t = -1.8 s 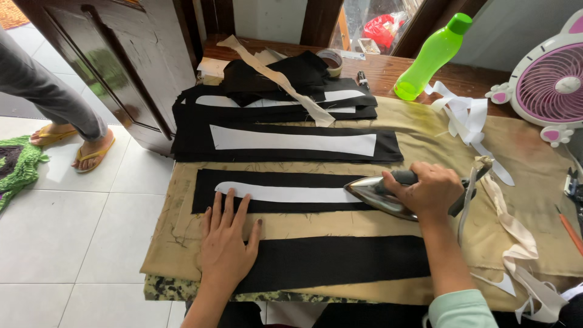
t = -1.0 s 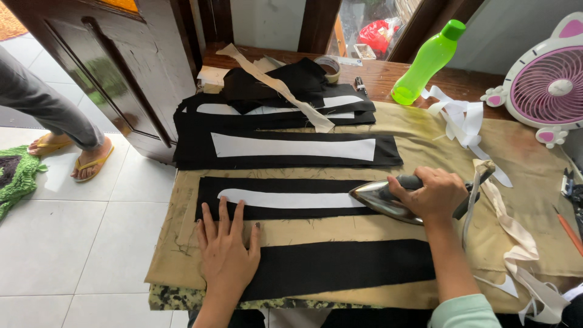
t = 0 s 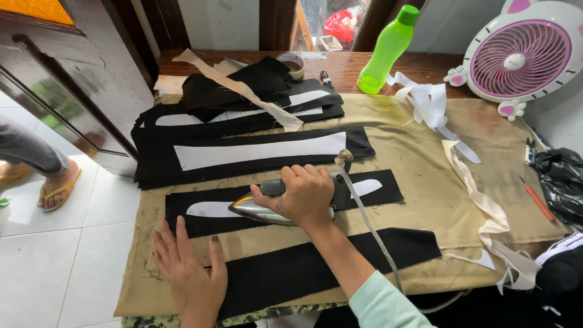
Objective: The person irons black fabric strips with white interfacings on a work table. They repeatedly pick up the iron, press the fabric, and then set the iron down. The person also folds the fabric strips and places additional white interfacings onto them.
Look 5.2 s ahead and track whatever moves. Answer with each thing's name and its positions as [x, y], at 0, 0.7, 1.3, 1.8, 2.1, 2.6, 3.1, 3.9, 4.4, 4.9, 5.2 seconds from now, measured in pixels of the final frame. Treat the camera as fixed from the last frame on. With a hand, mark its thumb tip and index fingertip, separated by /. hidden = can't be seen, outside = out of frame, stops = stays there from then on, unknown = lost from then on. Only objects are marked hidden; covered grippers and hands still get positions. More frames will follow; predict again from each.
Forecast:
grey clothes iron: [286, 200] [287, 199] [286, 200] [287, 199] [286, 199] [287, 199] [288, 200] [288, 200] [270, 202] [206, 210] [206, 210]
left hand: [214, 241]/[178, 218] [213, 241]/[180, 219] [213, 241]/[182, 220] [213, 241]/[184, 220] [213, 242]/[184, 219] [222, 239]/[194, 216] [224, 239]/[198, 217] [198, 245]/[168, 223] [165, 265]/[149, 255] [159, 275]/[148, 268] [160, 276]/[149, 269]
right hand: [252, 185]/[289, 191] [253, 185]/[290, 191] [252, 184]/[290, 190] [252, 184]/[290, 191] [253, 185]/[290, 190] [253, 184]/[291, 190] [253, 184]/[291, 190] [252, 184]/[291, 192] [235, 186]/[273, 191] [147, 198]/[199, 199] [149, 197]/[199, 200]

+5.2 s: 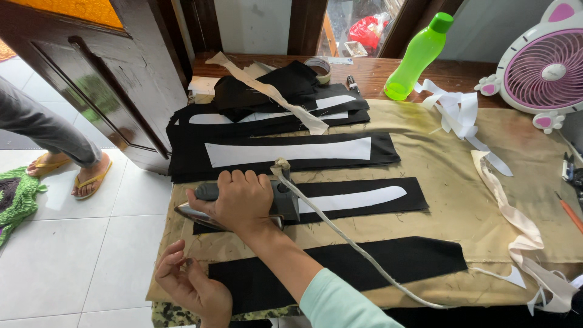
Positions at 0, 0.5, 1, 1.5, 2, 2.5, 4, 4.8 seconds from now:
grey clothes iron: [236, 205] [235, 204] [235, 205] [235, 204] [235, 204] [235, 205] [235, 205] [255, 206]
right hand: [185, 189]/[230, 195] [185, 190]/[230, 195] [186, 189]/[230, 194] [185, 189]/[230, 193] [185, 189]/[230, 194] [186, 190]/[230, 192] [186, 189]/[230, 193] [211, 195]/[252, 191]

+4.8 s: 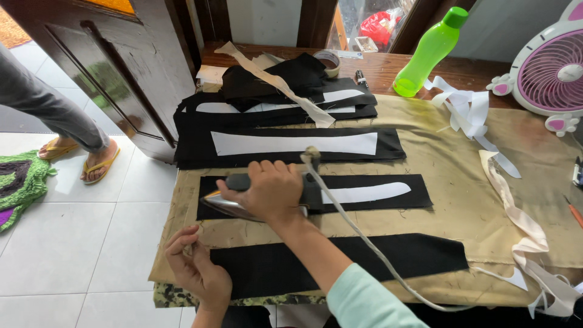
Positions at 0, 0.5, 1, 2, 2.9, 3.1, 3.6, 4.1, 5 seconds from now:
grey clothes iron: [260, 194] [381, 196] [395, 195] [463, 194] [492, 203] stops
black fabric strip: [351, 258] [351, 258] [351, 258] [351, 258] [343, 260] [337, 251] [341, 233] stops
left hand: [193, 246]/[196, 241] [231, 201]/[220, 187] [230, 201]/[226, 191] [227, 203]/[230, 197] [220, 277]/[226, 274] [190, 224]/[183, 261] [221, 236]/[218, 220] [220, 234]/[218, 219] [228, 238]/[218, 217]
right hand: [217, 182]/[257, 180] [355, 185]/[386, 183] [372, 178]/[404, 182] [447, 157]/[477, 179] [453, 256]/[464, 265] [486, 249]/[498, 240] [465, 244]/[469, 246] [480, 237]/[485, 240] [473, 239]/[486, 236]

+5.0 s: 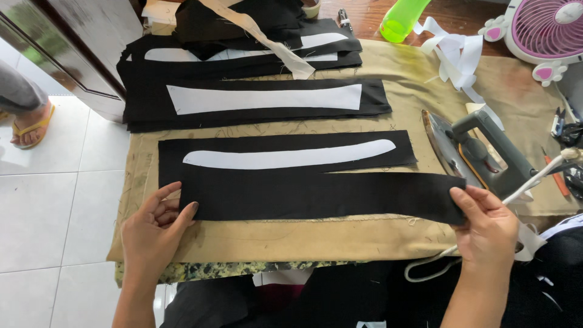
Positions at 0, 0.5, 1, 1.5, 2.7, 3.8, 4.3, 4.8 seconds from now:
black fabric strip: [321, 195] [299, 194] [292, 192] [298, 192] [291, 154] [285, 154] [290, 145] [290, 145]
left hand: [194, 207]/[181, 185] [193, 207]/[180, 185] [190, 201]/[175, 180] [151, 205]/[161, 191] [176, 154]/[167, 140] [175, 160]/[153, 160] [138, 150]/[129, 146] [128, 145]/[130, 149]
right hand: [454, 192]/[467, 189] [362, 218]/[380, 199] [361, 222]/[395, 188] [439, 186]/[437, 179] [413, 139]/[418, 129] [391, 145]/[390, 143] [411, 109]/[407, 105] [459, 61]/[460, 56]

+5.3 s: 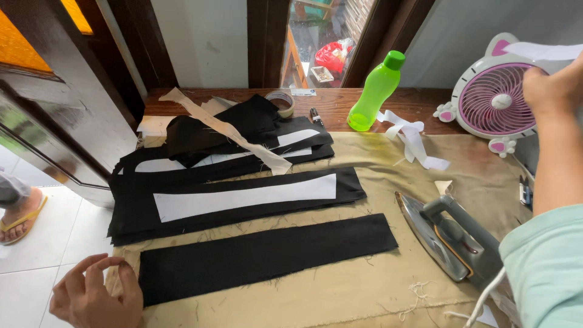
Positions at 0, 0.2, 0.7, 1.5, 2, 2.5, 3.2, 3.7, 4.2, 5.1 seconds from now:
curved white interfacing strip: [473, 100] [513, 60] [300, 271] [254, 291] [269, 259] [267, 261] stops
left hand: [118, 264]/[117, 265] [114, 266]/[115, 266] [277, 323]/[256, 265] [191, 288]/[205, 288] [203, 276]/[196, 278] [249, 301]/[241, 266] [249, 299]/[242, 268] [249, 299]/[244, 273] [247, 299]/[243, 272] [245, 297]/[239, 270]

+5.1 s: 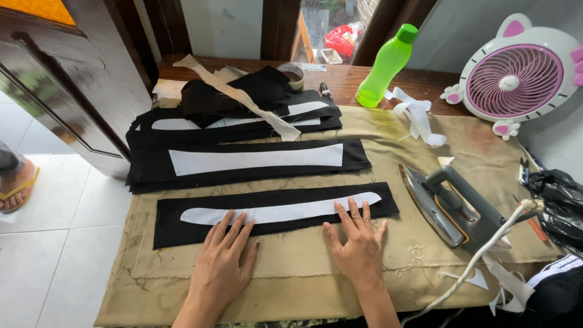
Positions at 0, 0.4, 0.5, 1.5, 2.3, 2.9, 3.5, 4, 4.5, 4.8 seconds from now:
grey clothes iron: [447, 205] [447, 205] [447, 205] [447, 205] [409, 198] [351, 205] stops
left hand: [257, 245]/[252, 221] [255, 244]/[250, 221] [255, 243]/[251, 221] [253, 242]/[253, 221] [253, 243]/[252, 221] [245, 238]/[245, 219] [229, 234]/[228, 218] [218, 231]/[199, 214] [208, 219]/[195, 216] [199, 220]/[179, 212]
right hand: [323, 228]/[335, 203] [322, 227]/[334, 203] [323, 228]/[336, 203] [390, 201]/[395, 194] [407, 169]/[429, 191] [331, 185]/[362, 195] stops

